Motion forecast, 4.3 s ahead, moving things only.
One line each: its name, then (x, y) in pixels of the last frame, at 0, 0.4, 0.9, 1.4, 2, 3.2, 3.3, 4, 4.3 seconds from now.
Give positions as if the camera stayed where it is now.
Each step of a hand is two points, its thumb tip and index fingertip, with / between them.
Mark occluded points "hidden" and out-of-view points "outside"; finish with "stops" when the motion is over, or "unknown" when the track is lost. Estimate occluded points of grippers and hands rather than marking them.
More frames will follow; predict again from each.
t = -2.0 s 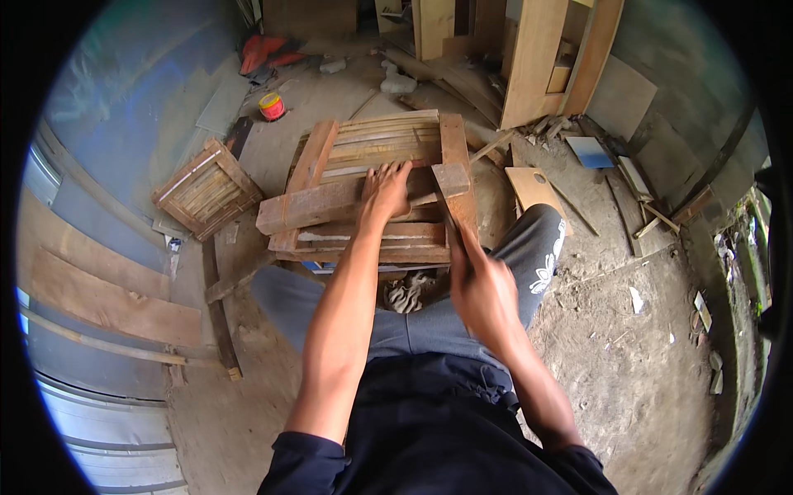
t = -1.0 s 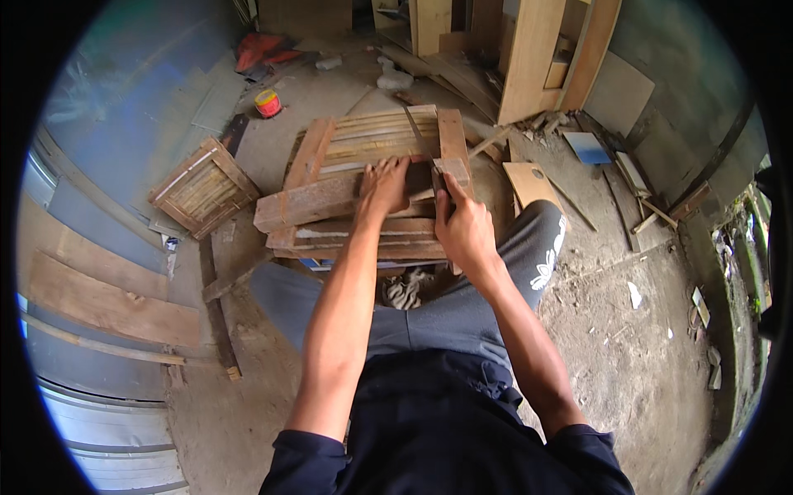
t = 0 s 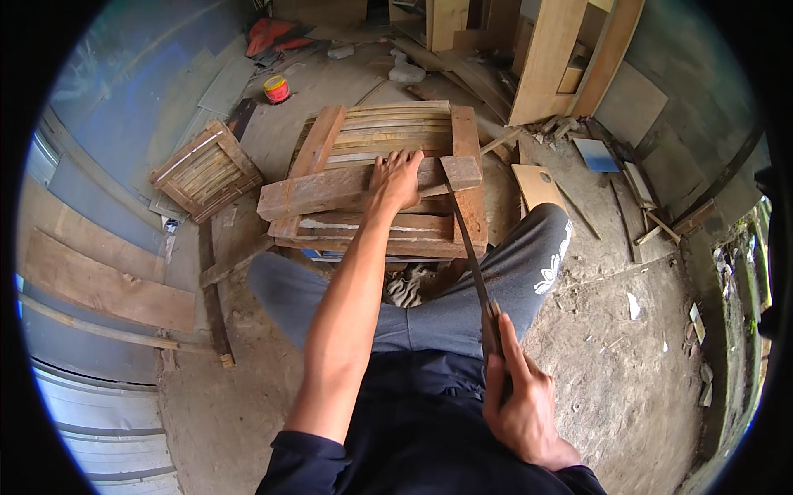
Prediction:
hand saw with wooden handle: (478, 280) (435, 147) (455, 200) (472, 251) (452, 192) (437, 147) (437, 146) (438, 145) (472, 241)
right hand: (491, 358)/(507, 310) (447, 172)/(454, 155) (465, 243)/(476, 213) (487, 326)/(500, 284) (457, 225)/(465, 199) (452, 184)/(458, 168) (450, 178)/(457, 161) (449, 171)/(453, 161) (489, 297)/(497, 262)

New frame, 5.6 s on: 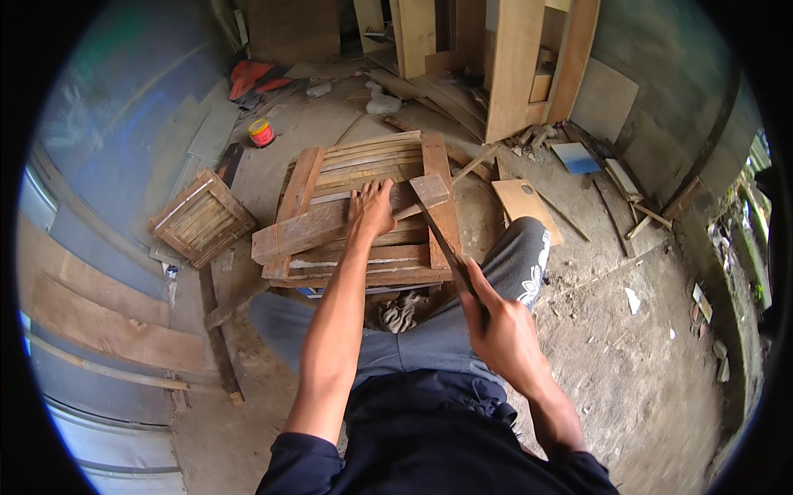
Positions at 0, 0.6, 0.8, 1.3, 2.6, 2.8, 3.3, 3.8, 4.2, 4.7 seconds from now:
hand saw with wooden handle: (447, 250) (405, 175) (446, 261) (408, 182) (440, 244) (404, 176) (456, 283) (410, 182) (443, 259) (430, 233)
right hand: (469, 299)/(474, 264) (422, 205)/(428, 194) (472, 319)/(476, 290) (427, 213)/(433, 203) (462, 283)/(466, 264) (422, 199)/(428, 194) (485, 344)/(491, 313) (427, 214)/(434, 212) (470, 312)/(477, 286) (452, 266)/(456, 251)

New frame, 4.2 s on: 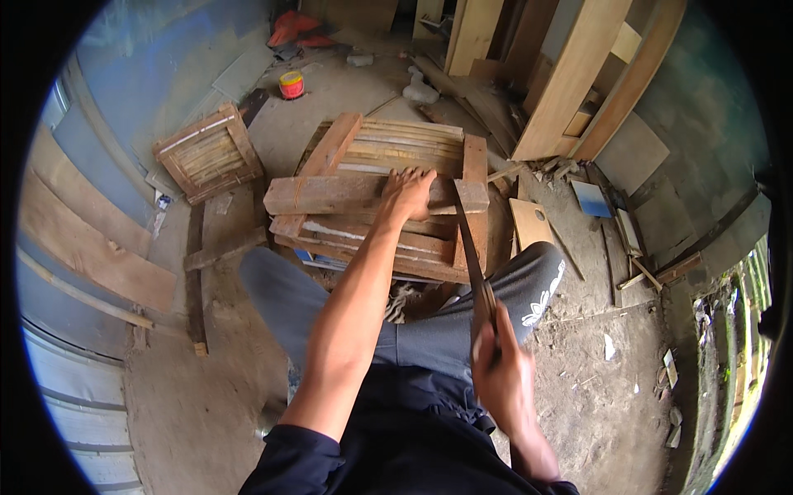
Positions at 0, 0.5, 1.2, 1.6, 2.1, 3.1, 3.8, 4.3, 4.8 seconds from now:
hand saw with wooden handle: (473, 262) (467, 233) (456, 179) (475, 283) (459, 203) (475, 277) (468, 238) (451, 166) (480, 289)
right hand: (488, 320)/(498, 297) (481, 271)/(486, 258) (464, 213)/(467, 212) (487, 340)/(497, 317) (469, 244)/(473, 238) (487, 338)/(498, 315) (479, 282)/(486, 270) (461, 187)/(465, 192) (491, 349)/(504, 325)

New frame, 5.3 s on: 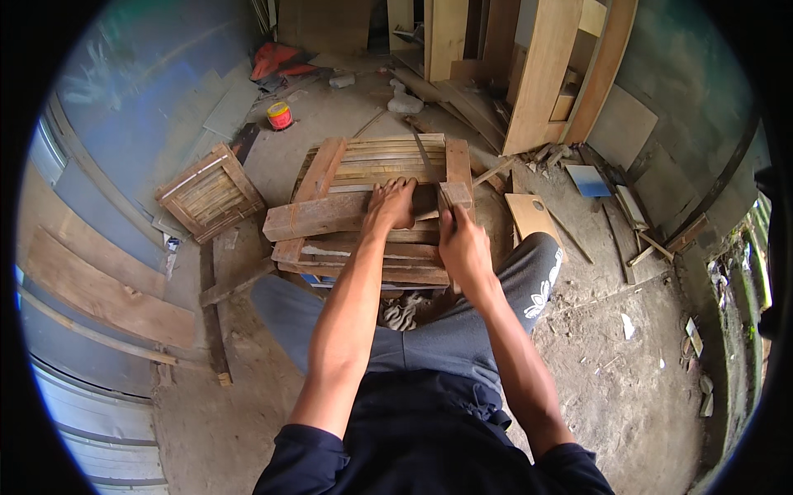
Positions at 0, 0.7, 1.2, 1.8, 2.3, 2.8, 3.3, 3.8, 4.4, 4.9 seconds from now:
hand saw with wooden handle: (437, 187) (430, 170) (461, 269) (456, 255) (429, 172) (468, 277) (442, 203) (432, 180) (462, 260) (448, 219)
right hand: (447, 215)/(453, 216) (438, 184)/(443, 191) (476, 321)/(484, 301) (471, 297)/(479, 283) (442, 194)/(449, 201) (487, 337)/(496, 314) (457, 234)/(461, 234) (450, 212)/(455, 214) (482, 316)/(487, 303) (464, 252)/(470, 248)

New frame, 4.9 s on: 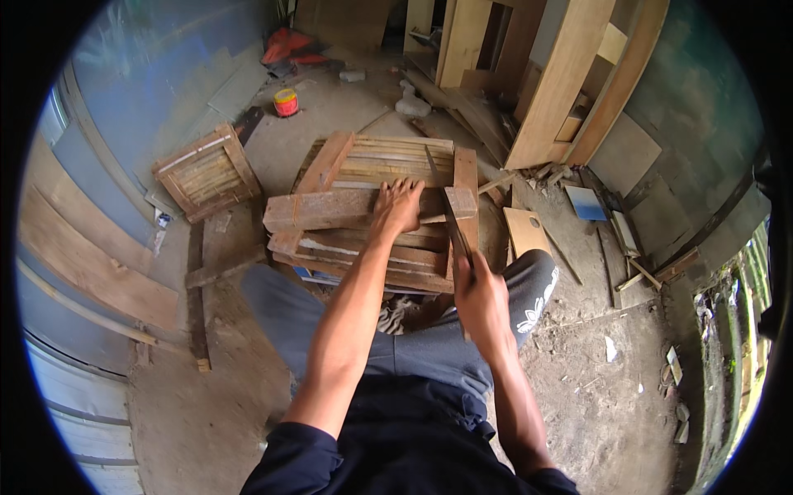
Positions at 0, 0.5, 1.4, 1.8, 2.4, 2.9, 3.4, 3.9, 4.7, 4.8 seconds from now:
hand saw with wooden handle: (454, 228) (438, 176) (439, 176) (473, 290) (456, 237) (439, 180) (475, 296) (454, 202) (441, 185) (439, 178)
right hand: (466, 263)/(471, 259) (453, 203)/(457, 212) (450, 198)/(455, 205) (491, 345)/(498, 331) (468, 277)/(473, 274) (452, 204)/(457, 211) (490, 349)/(496, 335) (475, 220)/(473, 234) (461, 220)/(465, 229) (454, 201)/(457, 211)

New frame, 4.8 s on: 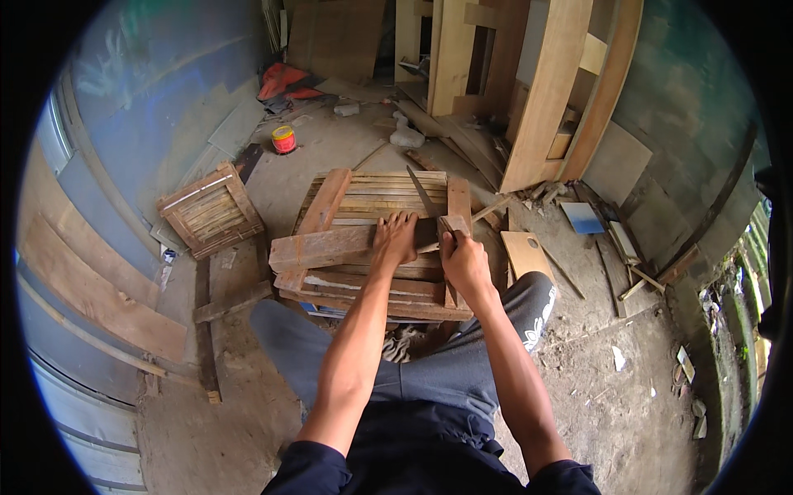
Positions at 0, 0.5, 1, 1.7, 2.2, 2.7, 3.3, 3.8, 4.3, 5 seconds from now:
hand saw with wooden handle: (432, 210) (467, 293) (446, 249) (434, 213) (455, 267) (455, 278) (432, 208) (464, 298) (445, 251) (433, 212)
right hand: (448, 232)/(452, 241) (493, 349)/(495, 348) (460, 286)/(465, 289) (439, 240)/(444, 246) (469, 299)/(472, 306) (468, 315)/(474, 316) (441, 221)/(447, 232) (484, 341)/(485, 342) (457, 277)/(461, 284) (443, 233)/(450, 241)

